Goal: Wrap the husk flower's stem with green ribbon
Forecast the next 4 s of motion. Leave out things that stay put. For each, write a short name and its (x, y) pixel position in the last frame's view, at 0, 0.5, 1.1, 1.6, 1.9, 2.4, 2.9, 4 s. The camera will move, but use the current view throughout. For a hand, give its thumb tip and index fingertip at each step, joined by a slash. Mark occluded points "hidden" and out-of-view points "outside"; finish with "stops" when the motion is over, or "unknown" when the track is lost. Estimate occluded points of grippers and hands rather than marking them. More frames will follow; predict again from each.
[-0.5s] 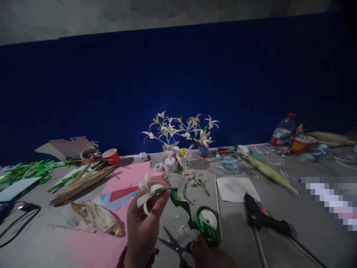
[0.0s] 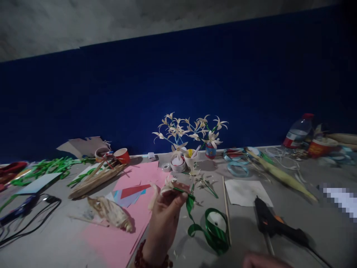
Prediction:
husk flower with green stem: (169, 188) (196, 200) (209, 211) (216, 209) (216, 210) (204, 217) (191, 225) (195, 225)
black-handled scissors: hidden hidden (241, 211) (245, 211) (244, 212) (230, 220) (215, 225) (211, 242)
left hand: (186, 192)/(184, 190) (211, 212)/(208, 208) (228, 228)/(222, 228) (225, 230)/(221, 223) (225, 238)/(218, 238) (216, 241)/(209, 248) (201, 236)/(197, 240) (207, 237)/(200, 240)

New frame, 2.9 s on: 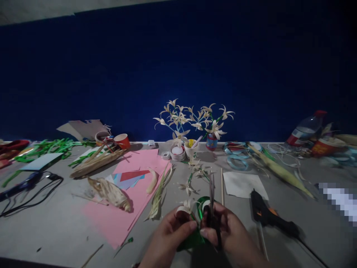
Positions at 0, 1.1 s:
black-handled scissors: (212, 212) (206, 227)
right hand: (201, 233)/(206, 220) (211, 237)/(211, 232)

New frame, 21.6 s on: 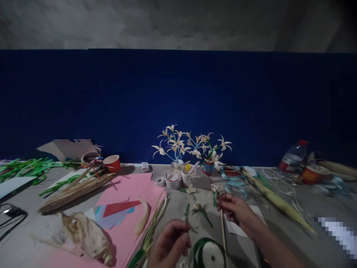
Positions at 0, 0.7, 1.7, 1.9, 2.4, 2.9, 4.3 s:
husk flower with green stem: (216, 194) (226, 208) (231, 214) (229, 214) (228, 213) (227, 210) (231, 214)
left hand: (191, 232)/(193, 230) (228, 254)/(226, 245) (230, 259)/(231, 253) (227, 247)/(227, 243) (227, 234)/(224, 239) (232, 240)/(228, 245) (231, 243)/(226, 248)
right hand: (214, 197)/(216, 202) (224, 220)/(227, 222) (226, 226)/(230, 230) (224, 226)/(229, 231) (224, 224)/(225, 224) (227, 218)/(228, 222) (226, 224)/(228, 230)

